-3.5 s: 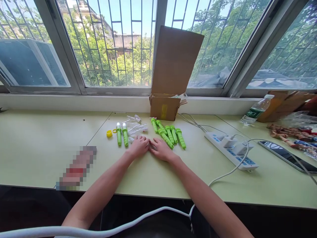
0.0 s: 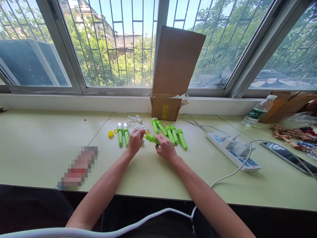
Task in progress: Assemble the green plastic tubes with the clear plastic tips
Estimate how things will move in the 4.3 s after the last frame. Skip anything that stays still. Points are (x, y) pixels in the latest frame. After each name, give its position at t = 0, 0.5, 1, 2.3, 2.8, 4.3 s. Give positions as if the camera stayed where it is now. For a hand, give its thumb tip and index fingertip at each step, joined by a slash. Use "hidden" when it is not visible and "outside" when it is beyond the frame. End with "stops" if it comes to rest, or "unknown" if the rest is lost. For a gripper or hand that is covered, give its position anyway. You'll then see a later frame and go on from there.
yellow cap with ring: (146, 132) (146, 133) (146, 134) (148, 136) (150, 137) (151, 137)
left hand: (144, 133)/(146, 131) (143, 133)/(144, 133) (145, 134)/(148, 133) (151, 139)/(152, 133) (152, 141)/(154, 135) (152, 141)/(150, 139)

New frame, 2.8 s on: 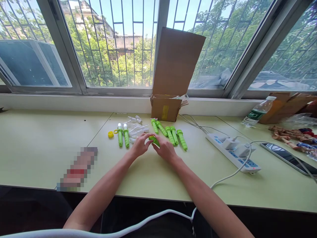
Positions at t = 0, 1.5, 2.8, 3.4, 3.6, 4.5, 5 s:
yellow cap with ring: (150, 138) (151, 138) (154, 135) stops
left hand: (152, 141)/(154, 135) (152, 142)/(150, 139) (154, 141)/(153, 138) (154, 140)/(153, 137) stops

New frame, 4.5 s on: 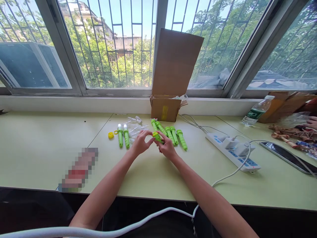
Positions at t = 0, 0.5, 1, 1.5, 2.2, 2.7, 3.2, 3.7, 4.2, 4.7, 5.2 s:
green plastic tube: (159, 140) (160, 141) (161, 141) (161, 145) (161, 147) (160, 147) (160, 148) (161, 147) (161, 149) (162, 149) (167, 144)
yellow cap with ring: (155, 134) (155, 134) (156, 134) (155, 134) (155, 134) (154, 135) (155, 136) (156, 135) (156, 136) (156, 136) (163, 130)
left hand: (154, 139)/(153, 136) (155, 139)/(153, 136) (155, 139)/(153, 136) (155, 138)/(153, 136) (155, 138)/(153, 136) (154, 139)/(152, 138) (155, 139)/(152, 138) (156, 139)/(153, 138) (155, 140)/(153, 138) (155, 140)/(153, 138) (157, 145)/(158, 145)
right hand: (155, 140)/(155, 131) (155, 140)/(155, 132) (155, 140)/(157, 131) (155, 141)/(156, 131) (156, 140)/(154, 133) (152, 144)/(152, 135) (152, 145)/(151, 137) (153, 144)/(152, 137) (153, 144)/(153, 138) (154, 145)/(155, 141) (162, 137)/(164, 137)

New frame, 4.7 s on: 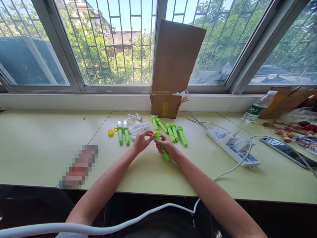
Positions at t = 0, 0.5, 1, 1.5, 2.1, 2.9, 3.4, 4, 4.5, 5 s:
green plastic tube: (162, 146) (167, 141) (163, 139) (160, 137) (160, 137) (158, 138) stops
yellow cap with ring: (156, 133) (163, 126) (159, 129) (155, 131) (156, 131) (154, 132) (152, 133) (151, 133) (151, 133) (153, 132)
left hand: (155, 136)/(153, 135) (157, 142)/(158, 142) (154, 137)/(153, 131) (154, 136)/(154, 135) (154, 136)/(154, 135) (151, 136)/(152, 134) (150, 136)/(151, 136) (149, 136)/(149, 139) (148, 136)/(147, 139) (150, 137)/(150, 138)
right hand: (155, 141)/(155, 138) (162, 134)/(165, 134) (156, 139)/(156, 129) (154, 140)/(155, 129) stops

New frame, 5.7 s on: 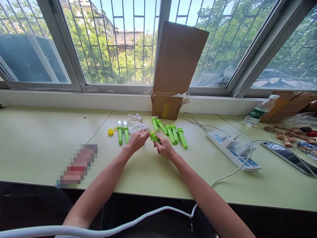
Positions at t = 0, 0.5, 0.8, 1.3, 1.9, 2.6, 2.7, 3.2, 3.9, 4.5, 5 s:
right hand: (154, 143)/(152, 133) (155, 144)/(152, 134) (154, 145)/(152, 134) (153, 144)/(152, 133) (155, 138)/(155, 131) (153, 141)/(151, 134) (153, 141)/(152, 134) (152, 141)/(150, 137) (154, 138)/(151, 133) (152, 140)/(150, 137) (152, 140)/(149, 140)

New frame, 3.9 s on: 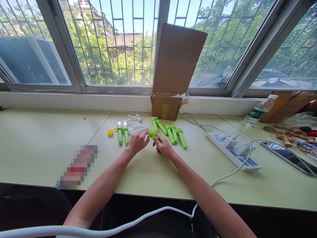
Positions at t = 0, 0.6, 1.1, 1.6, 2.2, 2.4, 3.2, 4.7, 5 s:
right hand: (154, 139)/(151, 134) (152, 141)/(149, 137) (151, 141)/(149, 141) (154, 137)/(150, 135) (154, 139)/(150, 136) (154, 139)/(150, 138) (153, 140)/(149, 142) (151, 143)/(150, 144) (151, 143)/(152, 147)

